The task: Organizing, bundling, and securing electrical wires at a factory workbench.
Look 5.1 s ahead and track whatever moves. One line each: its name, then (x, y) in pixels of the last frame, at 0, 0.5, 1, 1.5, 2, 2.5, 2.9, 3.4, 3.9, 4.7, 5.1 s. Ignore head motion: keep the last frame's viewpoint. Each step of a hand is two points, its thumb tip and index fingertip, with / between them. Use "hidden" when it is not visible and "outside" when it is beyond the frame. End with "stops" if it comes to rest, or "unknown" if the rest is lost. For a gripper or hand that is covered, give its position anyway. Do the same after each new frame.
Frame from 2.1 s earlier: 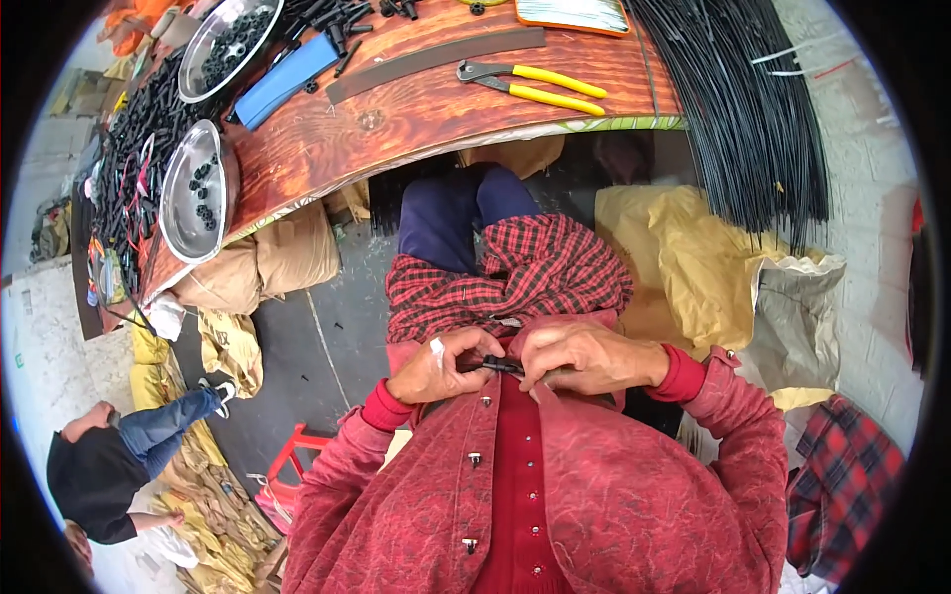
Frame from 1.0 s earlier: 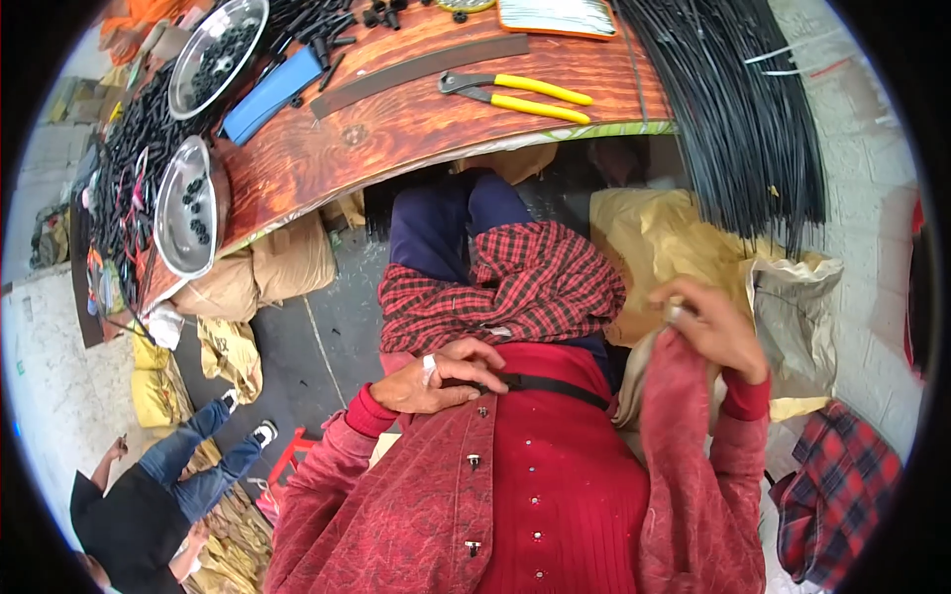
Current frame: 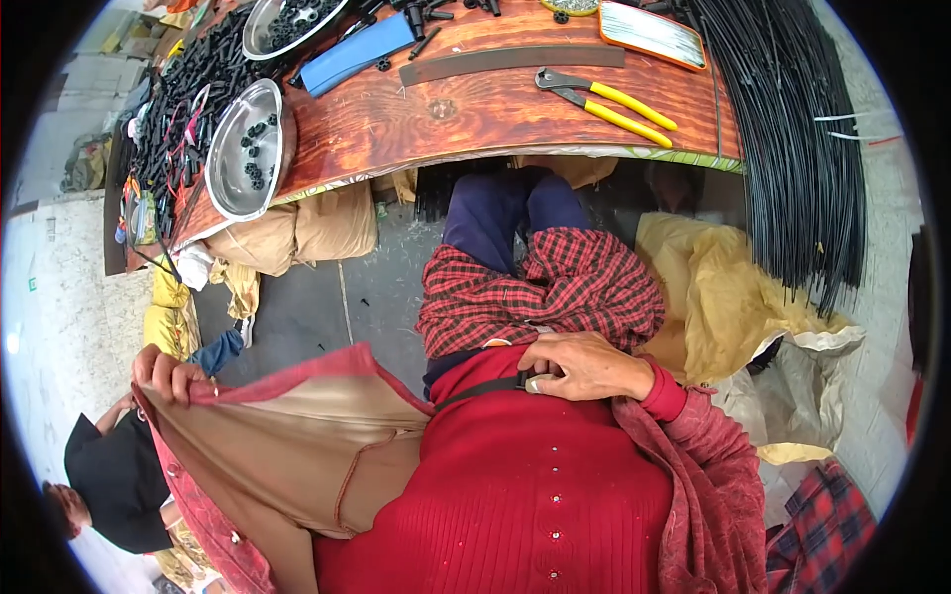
left hand: (138, 371)/(145, 378) (463, 342)/(467, 334) (546, 361)/(555, 350) (511, 354)/(521, 346) (506, 359)/(517, 348) (529, 302)/(539, 294) (569, 113)/(575, 112) (583, 106)/(583, 106) (587, 103)/(589, 104) (584, 103)/(588, 102) (599, 101)/(602, 95)
right hand: (535, 386)/(529, 368) (584, 372)/(579, 361) (658, 404)/(666, 387) (660, 386)/(663, 370) (658, 374)/(658, 360) (615, 332)/(620, 314) (723, 122)/(722, 111) (725, 99)/(745, 97) (765, 98)/(772, 107) (824, 58)/(813, 62) unknown

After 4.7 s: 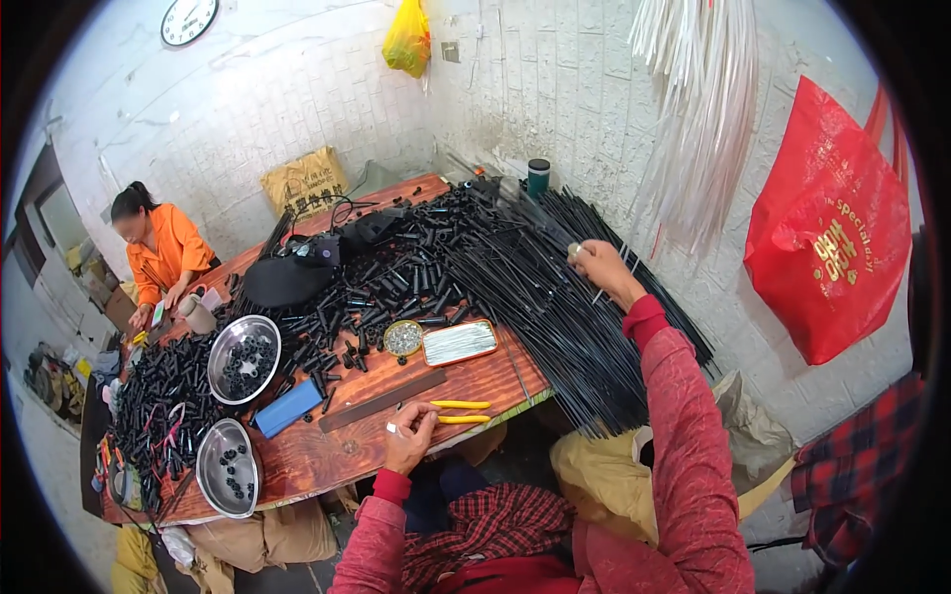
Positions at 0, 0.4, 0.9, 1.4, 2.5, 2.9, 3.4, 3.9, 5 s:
bundle of thin black rods: (553, 230) (502, 140) (313, 291) (341, 431) (360, 488) (363, 487) (398, 510) (437, 491) (427, 477)
left hand: (433, 413)/(437, 410) (439, 408)/(441, 403) (376, 486)/(379, 478) (413, 549)/(420, 543) (388, 504)/(399, 481) (389, 506)/(397, 477) (426, 525)/(437, 497) (436, 483)/(447, 472) (439, 484)/(450, 475)
right hand: (571, 252)/(569, 262) (511, 169)/(496, 181) (346, 377)/(341, 379) (452, 450)/(447, 443) (445, 520)/(445, 528) (450, 522)/(450, 530) (484, 545)/(482, 554) (472, 512)/(476, 516) (557, 321)/(563, 319)

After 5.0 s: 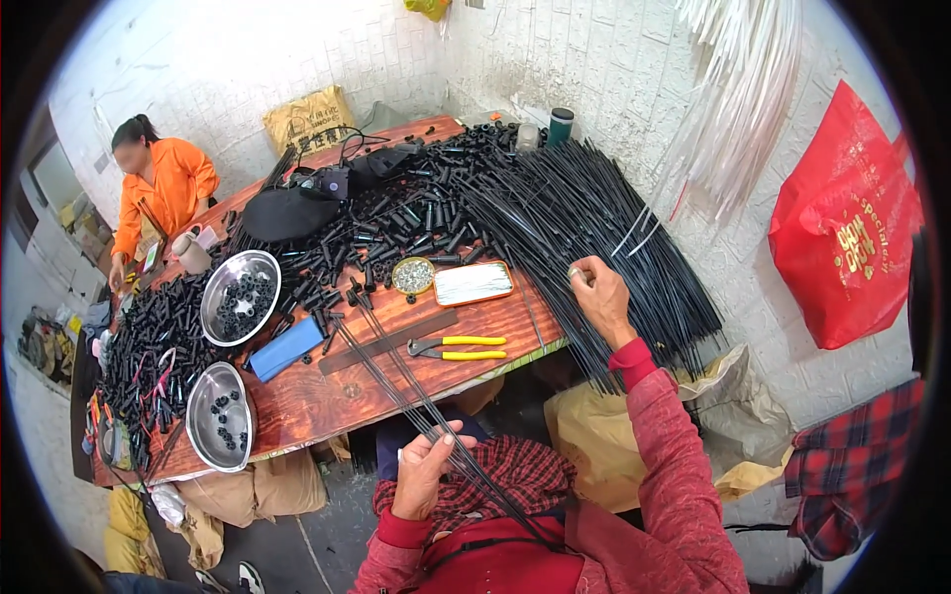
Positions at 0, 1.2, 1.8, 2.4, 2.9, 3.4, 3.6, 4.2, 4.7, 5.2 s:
bundle of thin black rods: (434, 428) (425, 443) (434, 431) (431, 420) (431, 409) (417, 434) (422, 436) (374, 352) (360, 388) (401, 398)
left hand: (448, 435)/(458, 425) (432, 440)/(441, 430) (435, 423)/(442, 415) (427, 406)/(440, 400) (406, 420)/(413, 419) (432, 449)/(447, 419) (441, 457)/(451, 431) (377, 319)/(381, 299) (369, 333)/(375, 313) (380, 356)/(391, 329)
right hand: (575, 271)/(581, 269) (536, 411)/(532, 411) (471, 437)/(468, 440) (451, 417)/(439, 418) (433, 413)/(431, 427) (436, 447)/(432, 464) (437, 450)/(433, 467) (396, 386)/(388, 400) (393, 420)/(389, 429) (408, 444)/(402, 444)

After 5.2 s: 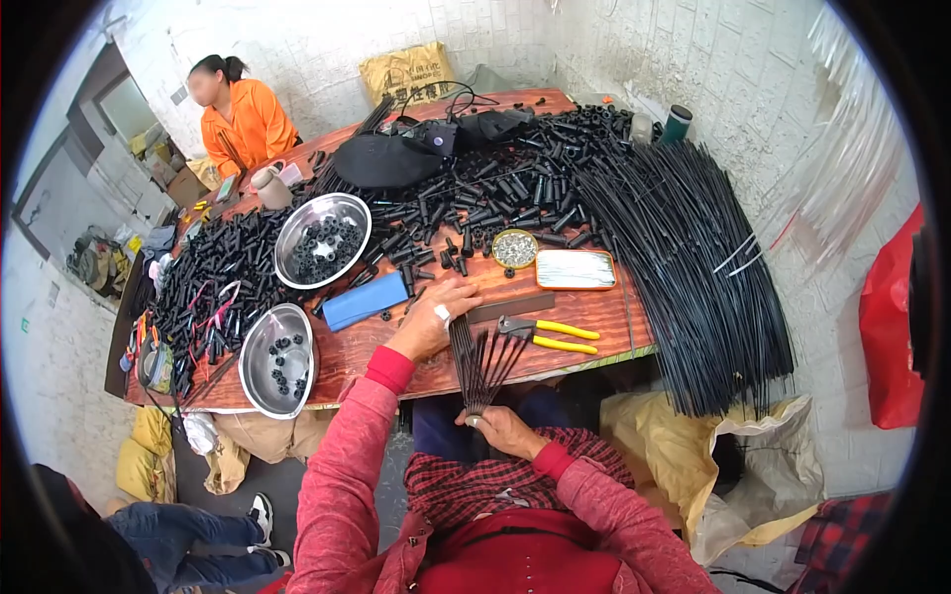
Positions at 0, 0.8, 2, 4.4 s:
bundle of thin black rods: (475, 371) (463, 357) (466, 348) (456, 338)
left hand: (463, 324)/(481, 298) (475, 394)/(487, 356) (485, 385)/(498, 346) (455, 364)/(462, 347)
right hand: (472, 419)/(465, 417) (479, 405)/(473, 400) (460, 391)/(456, 367) (502, 350)/(499, 334)

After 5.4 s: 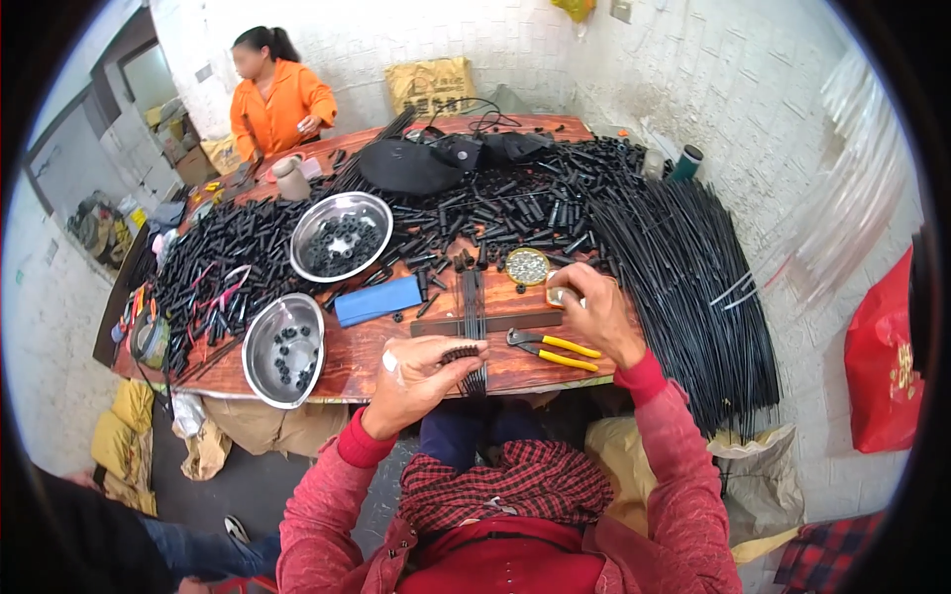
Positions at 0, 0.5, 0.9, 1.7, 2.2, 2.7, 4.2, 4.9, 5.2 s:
thin silver wire: hidden (495, 348) (494, 349) (495, 354) (496, 357) (496, 357) (482, 361) (457, 388) (446, 399)
left hand: (471, 362)/(480, 344) (474, 364)/(483, 345) (476, 367)/(485, 349) (481, 371)/(488, 352) (489, 373)/(494, 353) (493, 373)/(500, 354) (494, 374)/(498, 359) (498, 399)/(501, 370) (495, 397)/(506, 352)
right hand: (565, 297)/(559, 290) (544, 351)/(511, 340) (538, 349)/(506, 340) (536, 360)/(511, 345) (533, 359)/(510, 348) (538, 359)/(513, 349) (524, 357)/(488, 343) (498, 361)/(475, 344) (479, 398)/(458, 383)

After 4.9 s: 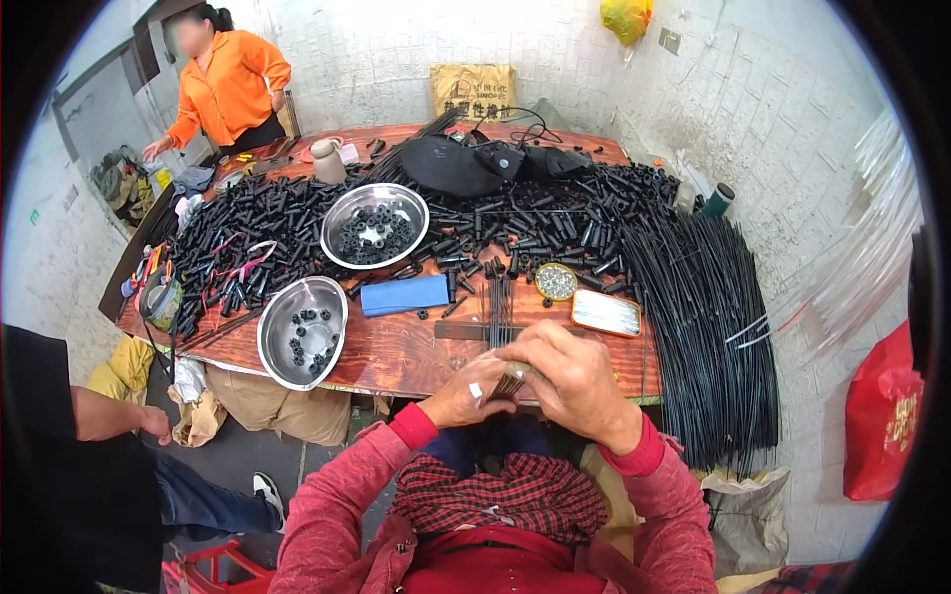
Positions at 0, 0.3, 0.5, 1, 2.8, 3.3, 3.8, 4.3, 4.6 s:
bundle of thin black rods: (502, 356) (496, 332) (496, 334) (494, 330) (551, 371) (501, 380) (485, 380) stops
yellow-handled pliers: hidden (577, 364) (577, 364) (577, 364) (577, 364) (577, 364) (609, 366) (625, 340) (625, 340)
thin silver wire: (484, 392) (472, 402) (469, 402) hidden (630, 366) (561, 437) (450, 471) (456, 485) (478, 493)
left hand: (512, 408)/(519, 379) (509, 406)/(527, 362) (503, 404)/(526, 358) (510, 403)/(525, 361) (524, 392)/(521, 352) (501, 388)/(508, 341) (492, 385)/(505, 347) (478, 382)/(502, 348) (480, 383)/(503, 345)
right hand: (527, 370)/(509, 351) (504, 405)/(488, 387) (499, 407)/(483, 386) (508, 392)/(489, 365) (524, 402)/(509, 390) (534, 405)/(527, 375) (615, 387)/(615, 368) (597, 316)/(593, 309) (601, 315)/(598, 309)

